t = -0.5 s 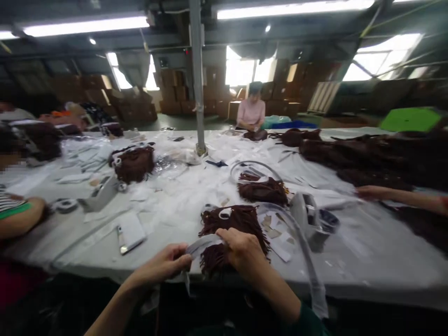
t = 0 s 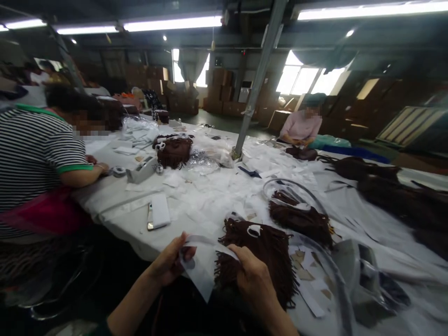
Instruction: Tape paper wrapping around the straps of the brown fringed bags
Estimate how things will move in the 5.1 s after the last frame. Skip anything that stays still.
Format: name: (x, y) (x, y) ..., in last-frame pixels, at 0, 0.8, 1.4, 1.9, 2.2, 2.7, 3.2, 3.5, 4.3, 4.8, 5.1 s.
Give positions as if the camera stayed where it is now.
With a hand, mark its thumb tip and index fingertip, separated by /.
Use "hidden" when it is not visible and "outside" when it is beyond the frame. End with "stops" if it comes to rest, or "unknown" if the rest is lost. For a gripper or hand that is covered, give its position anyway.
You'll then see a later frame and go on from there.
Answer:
long strap wrapped in translucent white paper: (204, 254) (225, 249) (221, 272) (234, 277) (236, 274) (235, 263) (234, 275) (234, 279) (227, 283) (228, 283) (229, 291)
left hand: (187, 230)/(185, 255) (202, 240)/(200, 255) (219, 263)/(214, 275) (229, 263)/(235, 273) (236, 245)/(234, 256) (220, 233)/(226, 241) (244, 276)/(248, 269) (241, 275)/(242, 275) (233, 278)/(231, 277) (223, 263)/(219, 270) (233, 272)/(229, 277)
right hand: (239, 259)/(226, 246) (234, 255)/(232, 255) (230, 273)/(228, 272) (231, 273)/(227, 272) (232, 272)/(231, 266) (233, 270)/(235, 263) (238, 278)/(233, 267) (232, 278)/(232, 280) (237, 286)/(229, 283) (225, 282)/(226, 270) (231, 290)/(225, 284)

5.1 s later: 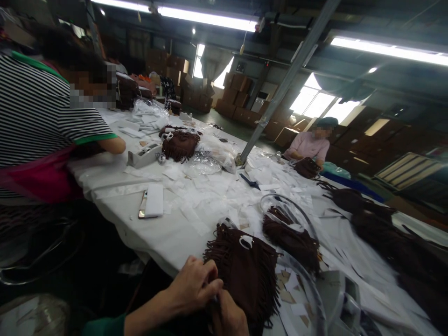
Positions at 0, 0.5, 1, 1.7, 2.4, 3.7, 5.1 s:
long strap wrapped in translucent white paper: (214, 299) (218, 296) (215, 291) (222, 309) (222, 302) (221, 292) (266, 247)
left hand: (223, 280)/(217, 284) (231, 300)/(230, 281) (214, 256)/(218, 265) (237, 294)/(230, 289) (234, 284)/(230, 284) (223, 258)/(221, 271) (275, 221)/(265, 225)
right hand: (216, 298)/(210, 290) (215, 299)/(215, 293) (214, 295)/(214, 302) (209, 308)/(215, 290) (216, 302)/(218, 297) (212, 300)/(221, 292) (259, 247)/(264, 245)

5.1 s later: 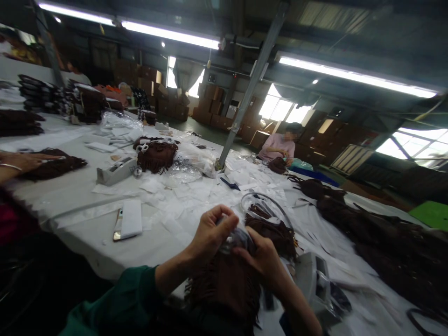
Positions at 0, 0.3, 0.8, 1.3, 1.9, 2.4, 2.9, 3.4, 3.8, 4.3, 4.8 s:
long strap wrapped in translucent white paper: (237, 241) (263, 193) (271, 188) (279, 191) (279, 202) (271, 206) (264, 214) (245, 196) (233, 205) (253, 210) (252, 220)
left hand: (239, 215)/(234, 221) (289, 202)/(283, 179) (299, 172)/(289, 173) (289, 159)/(279, 168) (301, 180)/(289, 182) (295, 189)/(283, 189) (287, 204)/(277, 201) (266, 183)/(256, 182) (253, 194)/(243, 192) (271, 195)/(261, 195) (268, 206)/(261, 211)
right hand: (231, 243)/(237, 240) (262, 201)/(273, 201) (265, 194)/(269, 189) (280, 199)/(277, 196) (279, 208)/(279, 208) (268, 214)/(270, 212) (261, 221)/(262, 215) (258, 232)/(262, 234) (262, 247)/(261, 244) (273, 207)/(255, 212) (250, 223)/(252, 221)

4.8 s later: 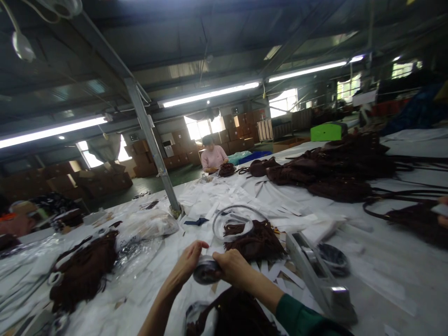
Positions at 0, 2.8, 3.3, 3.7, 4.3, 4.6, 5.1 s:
long strap wrapped in translucent white paper: (206, 270) outside outside outside outside stops
small white and tan paper strip: hidden outside outside (268, 330) (288, 315) (294, 330) (295, 330)
left hand: (206, 242)/(209, 249) outside outside outside outside outside outside
right hand: (210, 272)/(212, 265) outside outside/(264, 335) outside outside outside outside

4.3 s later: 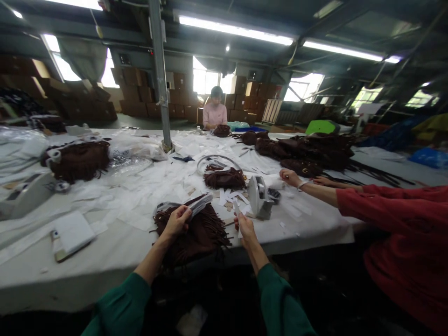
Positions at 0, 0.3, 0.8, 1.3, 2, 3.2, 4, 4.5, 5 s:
long strap wrapped in translucent white paper: (197, 205) (196, 206) (197, 206) (188, 201) (199, 207) (191, 212) (195, 211) stops
small white and tan paper strip: (237, 211) (238, 216) (238, 217) (226, 200) (197, 206) (200, 207) (203, 213) stops
left hand: (193, 209)/(191, 213) (192, 208)/(191, 212) (192, 208)/(192, 212) (187, 199)/(187, 207) (196, 207)/(199, 209) (196, 205)/(196, 215) (206, 208)/(204, 215) unknown
right hand: (237, 211)/(234, 215) (233, 213)/(234, 216) (236, 207)/(233, 217) (224, 201)/(223, 204) (196, 211)/(197, 215) (198, 206)/(199, 204) (200, 227)/(197, 218) unknown

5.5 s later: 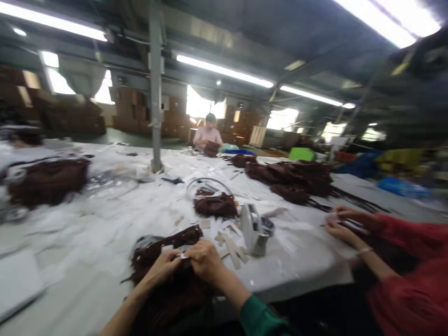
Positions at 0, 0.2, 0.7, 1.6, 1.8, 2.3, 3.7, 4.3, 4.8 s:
long strap wrapped in translucent white paper: (178, 254) (173, 256) (169, 257) (182, 256) (183, 256) (182, 255) (176, 248) (183, 243) (187, 251)
small white and tan paper strip: (183, 254) (178, 255) (175, 255) (180, 258) (180, 259) (180, 257) (176, 246) (176, 245) (183, 253)
piece of clear tape: hidden hidden hidden hidden (259, 230) (262, 245) (178, 245) hidden hidden
left hand: (187, 253)/(182, 262) (181, 252)/(176, 261) (173, 251)/(173, 258) (179, 260)/(178, 263) (179, 260)/(178, 263) (179, 260)/(178, 263) (178, 245)/(177, 255) (173, 236)/(176, 249) (181, 247)/(184, 240)
right hand: (183, 258)/(178, 261) (184, 258)/(176, 260) (180, 261)/(170, 255) unknown

